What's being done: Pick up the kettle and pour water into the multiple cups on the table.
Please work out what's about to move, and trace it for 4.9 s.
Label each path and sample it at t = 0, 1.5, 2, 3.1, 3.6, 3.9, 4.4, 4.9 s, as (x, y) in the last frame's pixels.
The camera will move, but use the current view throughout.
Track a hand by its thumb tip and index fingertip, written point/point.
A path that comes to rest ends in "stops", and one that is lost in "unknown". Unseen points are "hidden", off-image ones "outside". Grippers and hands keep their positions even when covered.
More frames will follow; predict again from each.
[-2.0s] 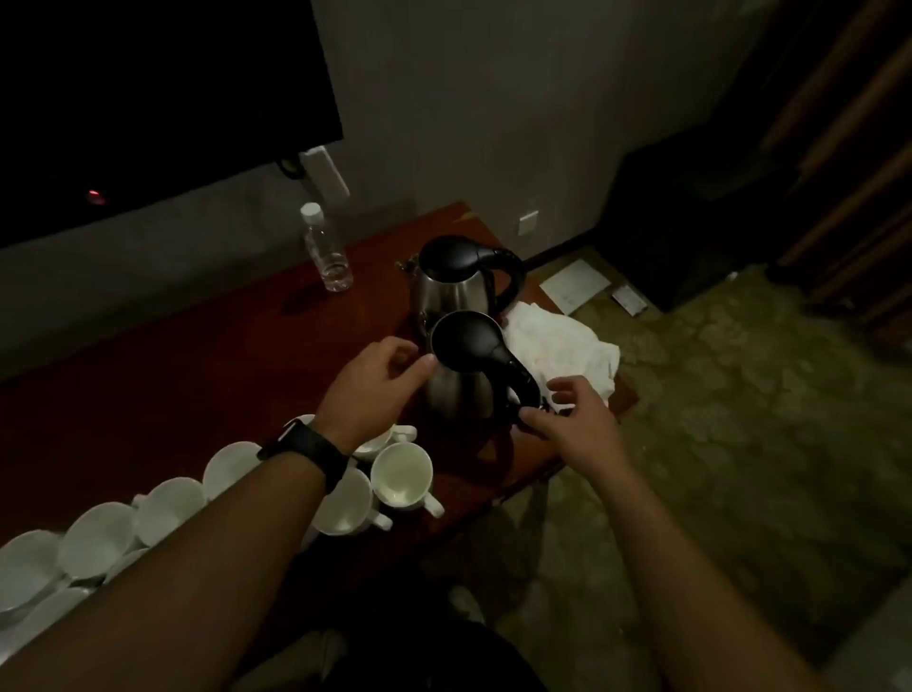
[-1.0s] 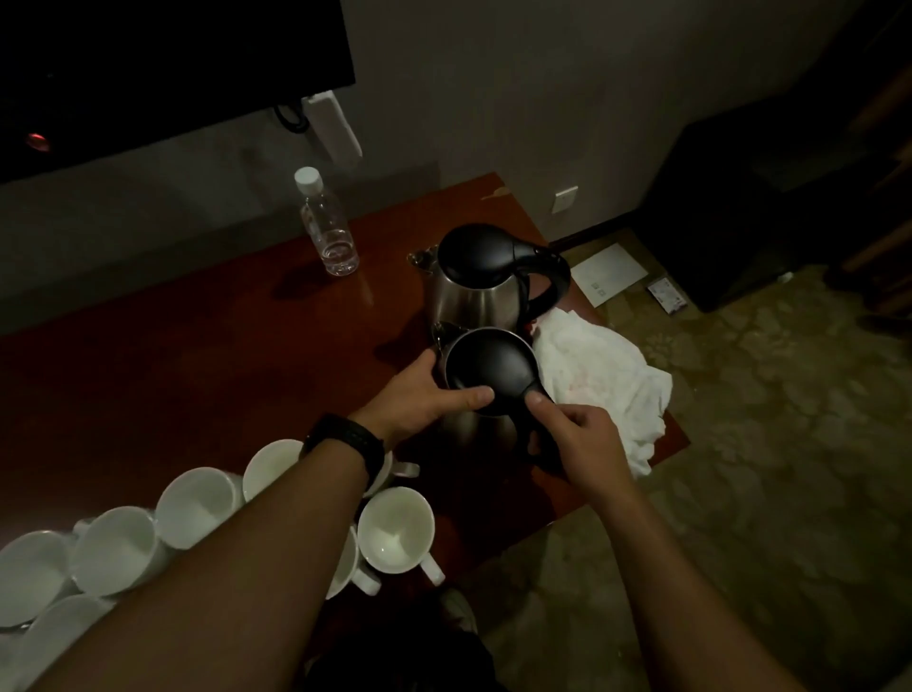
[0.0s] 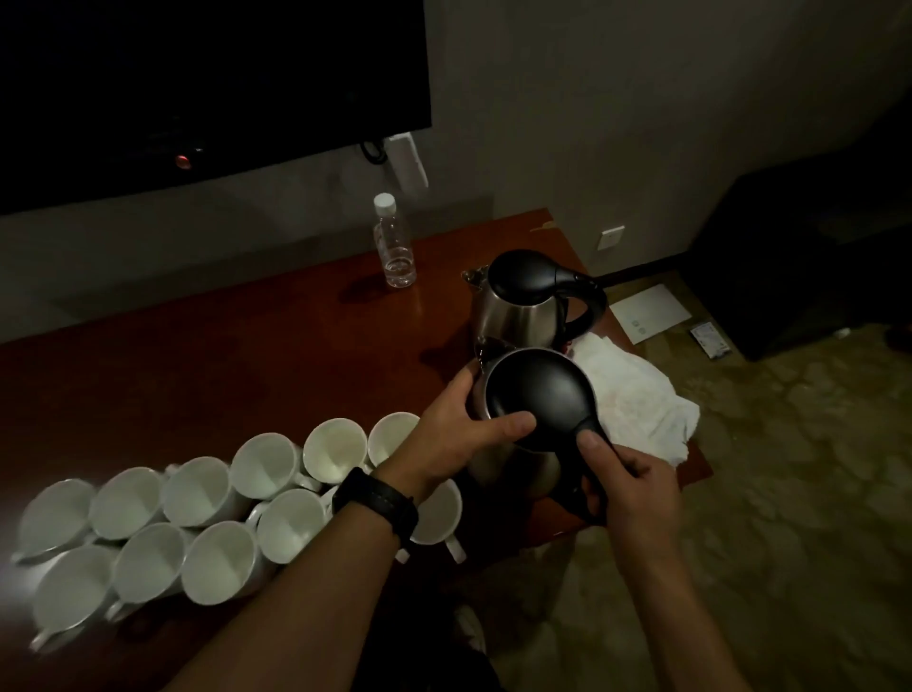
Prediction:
steel kettle with black lid: (534, 421) (529, 591) (518, 597) (514, 601) (516, 605) stops
left hand: (532, 421)/(511, 363) (530, 637)/(489, 533) (520, 625)/(486, 533) (499, 609)/(486, 541) (501, 608)/(486, 541) (492, 591)/(488, 542) (502, 598)/(490, 541) (497, 597)/(492, 542)
right hand: (583, 437)/(584, 489) (586, 608)/(593, 640) (567, 602)/(591, 669) (555, 610)/(577, 655) (551, 605)/(569, 653) (557, 604)/(572, 640) (550, 598)/(578, 652) (562, 612)/(587, 649)

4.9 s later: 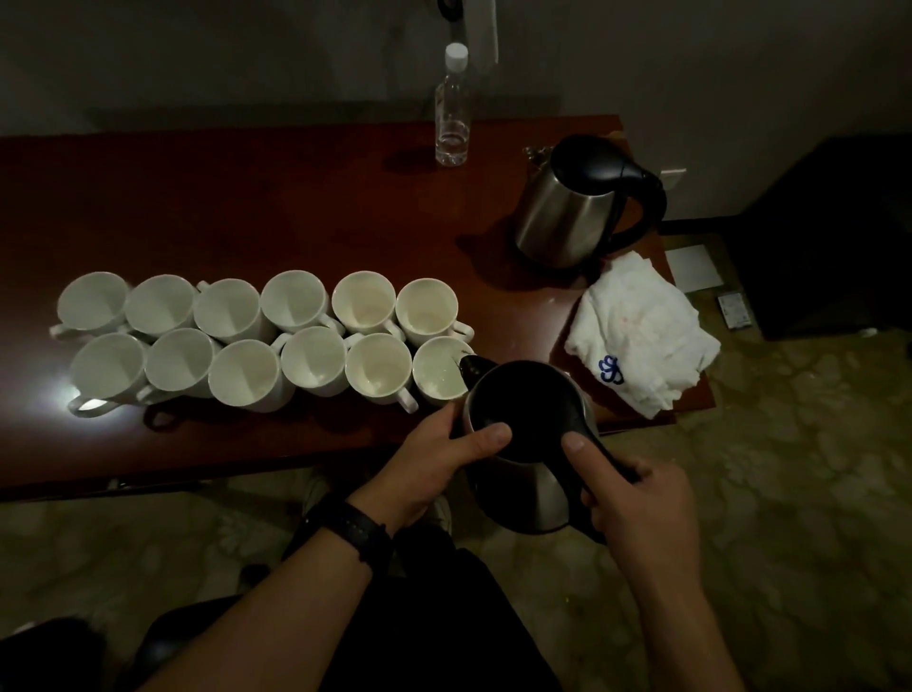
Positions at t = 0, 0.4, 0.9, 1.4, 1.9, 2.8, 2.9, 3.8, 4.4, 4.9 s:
steel kettle with black lid: (530, 439) (533, 441) (533, 444) (531, 442) (529, 440) (521, 435) (519, 434) (522, 426) stops
left hand: (508, 433)/(503, 402) (513, 435)/(506, 400) (514, 438)/(503, 399) (511, 437)/(503, 399) (515, 434)/(503, 399) (506, 428)/(500, 391) (505, 429)/(500, 391) (505, 423)/(500, 388) (505, 415)/(500, 382) (508, 413)/(504, 383)
right hand: (574, 441)/(580, 489) (575, 445)/(580, 494) (581, 446)/(580, 493) (577, 445)/(581, 493) (572, 435)/(570, 478) (556, 435)/(566, 485) (555, 434)/(564, 483) (551, 425)/(574, 487) (560, 423)/(565, 473) (564, 424)/(561, 462)

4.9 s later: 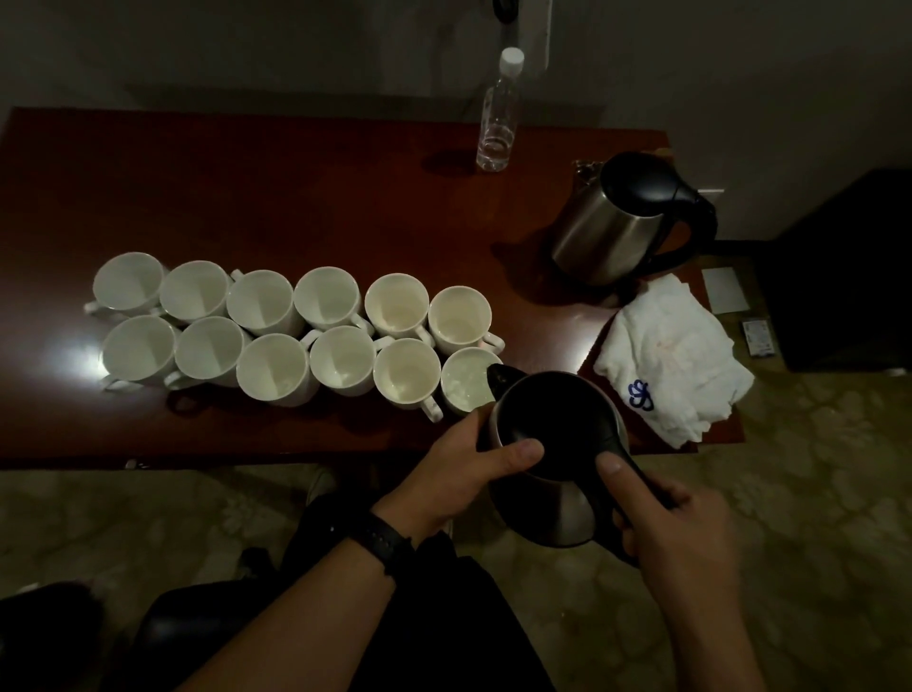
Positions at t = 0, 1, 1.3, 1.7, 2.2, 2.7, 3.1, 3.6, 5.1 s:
steel kettle with black lid: (559, 452) (562, 452) (563, 449) (604, 426) (606, 336) (609, 294) (630, 297) (601, 289) (617, 282)
left hand: (549, 442)/(540, 405) (547, 446)/(537, 407) (554, 445)/(538, 402) (578, 449)/(556, 380) (576, 333)/(551, 294) (587, 295)/(556, 274) (625, 309)/(557, 292) (586, 308)/(533, 296) (593, 297)/(558, 288)
right hand: (610, 462)/(598, 496) (614, 459)/(604, 502) (603, 458)/(606, 493) (656, 460)/(655, 488) (695, 357)/(663, 390) (680, 311)/(668, 345) (680, 311)/(692, 325) (672, 273)/(679, 321) (666, 250)/(695, 295)

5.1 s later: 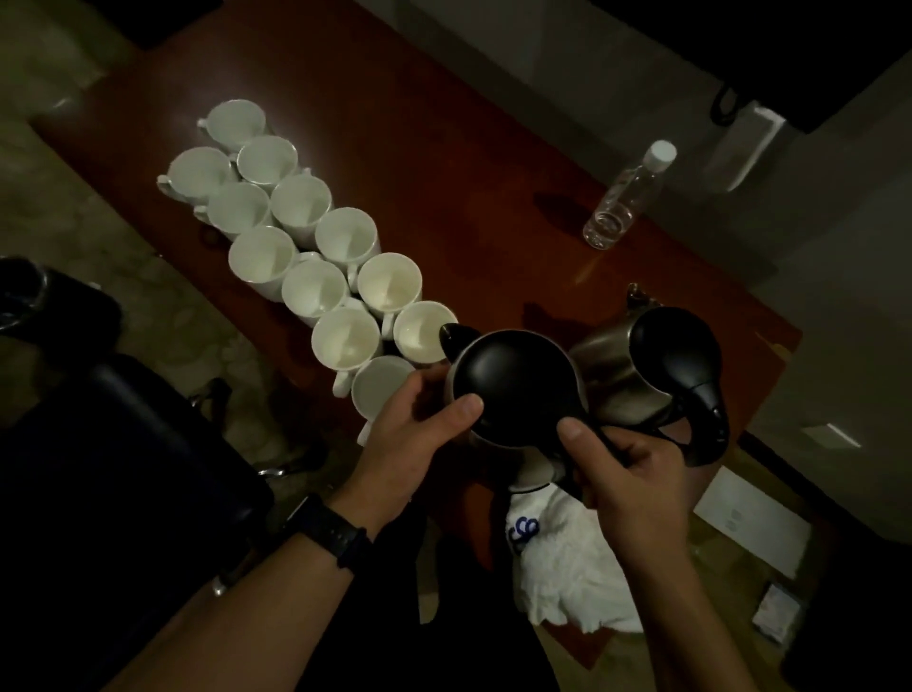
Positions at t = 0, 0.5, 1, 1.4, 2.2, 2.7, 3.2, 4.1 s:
steel kettle with black lid: (517, 407) (504, 393) (507, 385) (509, 390) (515, 392) (513, 389) (513, 392) (504, 394)
left hand: (477, 399)/(472, 368) (463, 375)/(461, 351) (464, 351)/(480, 347) (463, 360)/(481, 352) (472, 361)/(483, 346) (469, 363)/(481, 348) (469, 365)/(482, 351) (456, 362)/(472, 351)
right hand: (566, 414)/(594, 485) (554, 392)/(583, 456) (543, 370)/(575, 436) (546, 378)/(579, 443) (547, 380)/(570, 439) (545, 378)/(570, 438) (545, 380)/(576, 443) (527, 380)/(566, 441)

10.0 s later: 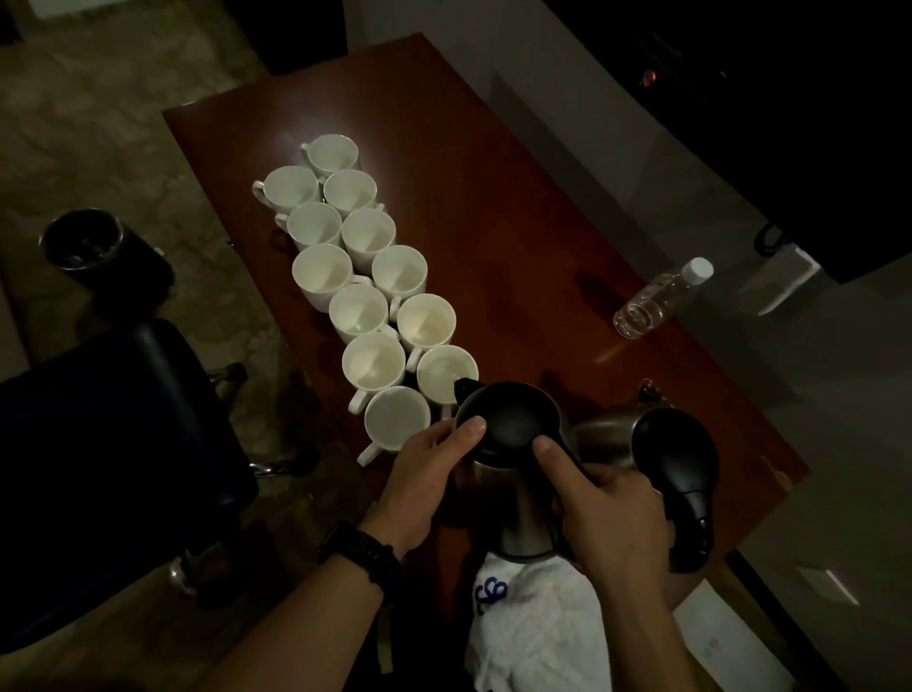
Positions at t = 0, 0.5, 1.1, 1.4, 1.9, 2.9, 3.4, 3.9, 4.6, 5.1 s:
right hand: (549, 442)/(560, 505) (546, 445)/(559, 511) (546, 441)/(556, 504) (547, 440)/(558, 504) (541, 438)/(553, 508) (543, 434)/(544, 495) (545, 435)/(548, 498) (540, 437)/(549, 499) (541, 440)/(543, 502) (535, 434)/(542, 494)

